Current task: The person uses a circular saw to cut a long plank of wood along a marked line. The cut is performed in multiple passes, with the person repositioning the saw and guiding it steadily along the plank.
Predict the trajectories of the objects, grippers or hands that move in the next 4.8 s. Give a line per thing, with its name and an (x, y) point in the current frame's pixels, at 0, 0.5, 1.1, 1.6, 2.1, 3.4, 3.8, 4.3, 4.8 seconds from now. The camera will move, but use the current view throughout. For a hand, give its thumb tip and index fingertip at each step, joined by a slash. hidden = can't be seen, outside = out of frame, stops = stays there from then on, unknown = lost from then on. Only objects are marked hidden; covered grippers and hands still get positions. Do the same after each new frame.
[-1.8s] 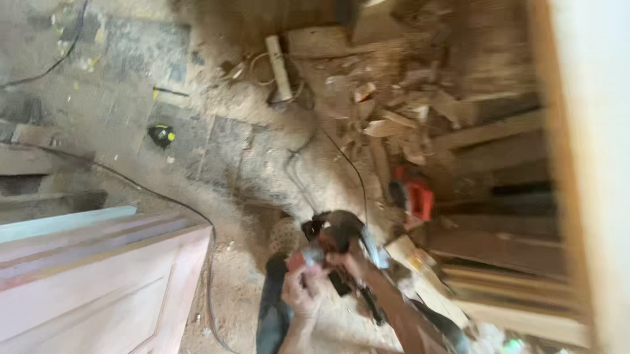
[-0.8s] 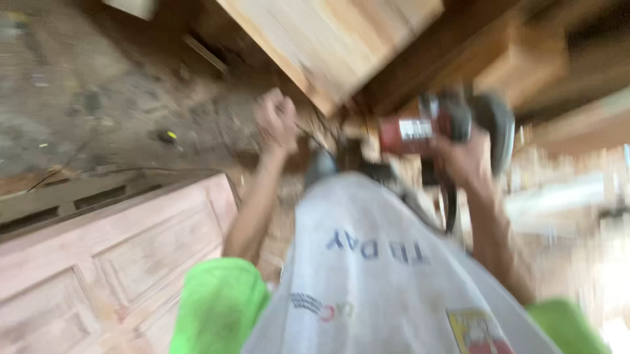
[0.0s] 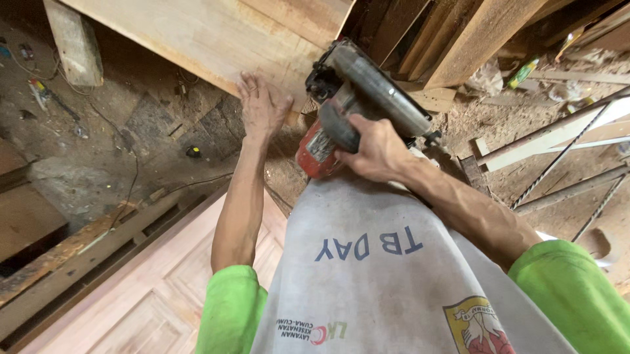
red and grey circular saw: (356, 106) (359, 72) (348, 67) (355, 62) (349, 54) (345, 54) (343, 51) (340, 50) (338, 49)
left hand: (290, 97)/(252, 73) (280, 79)/(239, 59) (278, 81)/(229, 56) (275, 77)/(228, 60) (267, 75)/(226, 59) (265, 74)/(228, 62) (263, 71)/(229, 62) stops
right hand: (342, 155)/(343, 130) (337, 129)/(336, 99) (336, 124)/(331, 98) (326, 111)/(335, 96) (324, 106)/(329, 91) (315, 106)/(324, 91) (314, 104)/(321, 89) (314, 105)/(321, 89) (329, 109)/(321, 88)

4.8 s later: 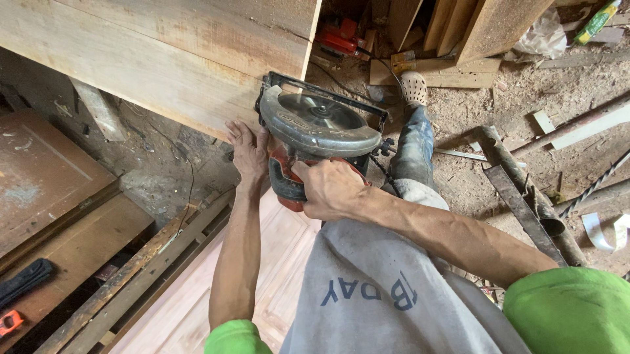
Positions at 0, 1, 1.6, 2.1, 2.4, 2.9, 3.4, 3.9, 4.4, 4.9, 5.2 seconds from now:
red and grey circular saw: (318, 133) (315, 130) (314, 129) (313, 129) (312, 129) (311, 129) (310, 126) stops
left hand: (265, 130)/(237, 120) (263, 132)/(240, 120) (263, 131)/(241, 120) (263, 132)/(244, 121) (262, 131)/(245, 121) (261, 130)/(245, 121) (260, 129)/(249, 122) (259, 127)/(251, 123) (259, 128)/(252, 127) (255, 126)/(250, 124) (255, 128)/(234, 117)
right hand: (309, 201)/(304, 174) (294, 200)/(303, 174) (283, 201)/(299, 172) (286, 200)/(297, 171) (300, 198)/(297, 170) (293, 198)/(297, 170) (286, 196)/(296, 172) (280, 195)/(294, 172) (275, 196)/(293, 172) (274, 194)/(291, 171) (277, 192)/(289, 167)

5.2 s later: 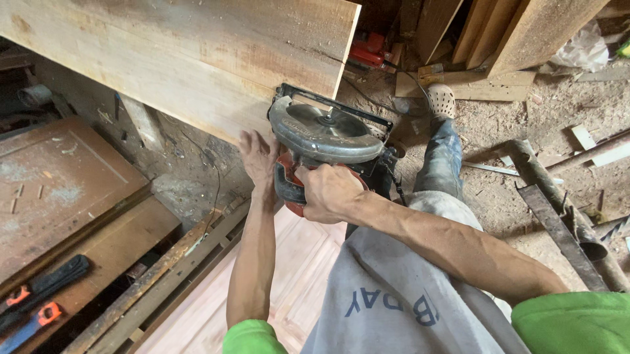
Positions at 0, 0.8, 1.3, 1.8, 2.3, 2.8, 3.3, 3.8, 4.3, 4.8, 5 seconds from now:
left hand: (275, 139)/(255, 130) (275, 139)/(258, 129) (274, 137)/(262, 129) (273, 136)/(264, 130) (274, 136)/(264, 132) (273, 134)/(267, 134) (272, 133)/(268, 137) (272, 132)/(270, 138) (273, 133)/(270, 141) (273, 131)/(273, 140) (272, 130)/(274, 139)

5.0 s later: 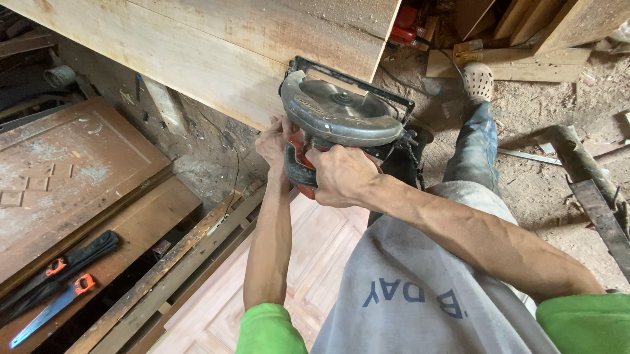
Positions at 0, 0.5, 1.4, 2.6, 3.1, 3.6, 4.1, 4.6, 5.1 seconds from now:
red and grey circular saw: (339, 119) (338, 118) (338, 117) (336, 115) (333, 116) (332, 115) (331, 115) (329, 113) (326, 114)
left hand: (287, 116)/(289, 125) (288, 115)/(289, 121) (286, 115)/(287, 123) (285, 110)/(286, 125) (288, 115)/(264, 108) (287, 116)/(268, 111) (286, 117)/(271, 112) (282, 115)/(273, 112) (283, 115)/(276, 116)

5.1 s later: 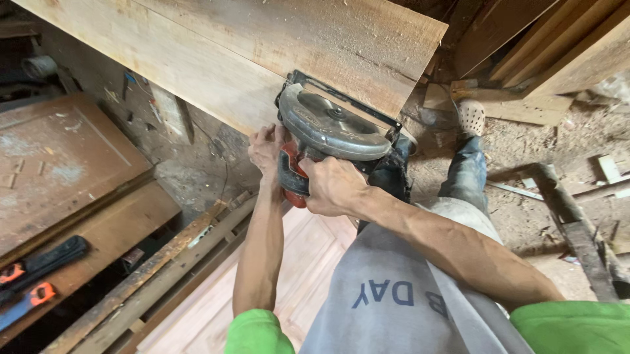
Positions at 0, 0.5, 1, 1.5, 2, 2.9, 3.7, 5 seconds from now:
red and grey circular saw: (330, 134) (328, 132) (326, 129) (323, 126) (315, 125) (308, 123) (307, 116) (299, 110)
left hand: (280, 127)/(273, 127) (280, 125)/(277, 132) (279, 123)/(278, 134) (272, 124)/(278, 134) (253, 141)/(273, 138) (241, 158)/(273, 141) (261, 164)/(279, 148) (266, 171)/(284, 149)
right hand: (310, 195)/(311, 173) (309, 193)/(308, 170) (305, 190)/(306, 168) (293, 189)/(304, 165) (294, 187)/(298, 166) (295, 184)/(292, 164) (289, 179)/(291, 159) (285, 169)/(283, 154)

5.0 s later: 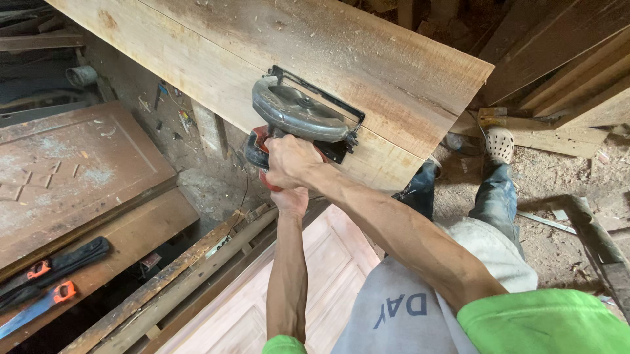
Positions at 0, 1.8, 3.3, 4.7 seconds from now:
red and grey circular saw: (297, 120) (282, 182) (271, 159) (267, 153)
left hand: (264, 174)/(283, 156) (378, 235)/(374, 234) (256, 152)/(236, 141) (254, 149)/(243, 145)
right hand: (278, 172)/(278, 159) (270, 191)/(264, 179) (242, 202)/(256, 186) (246, 198)/(252, 182)

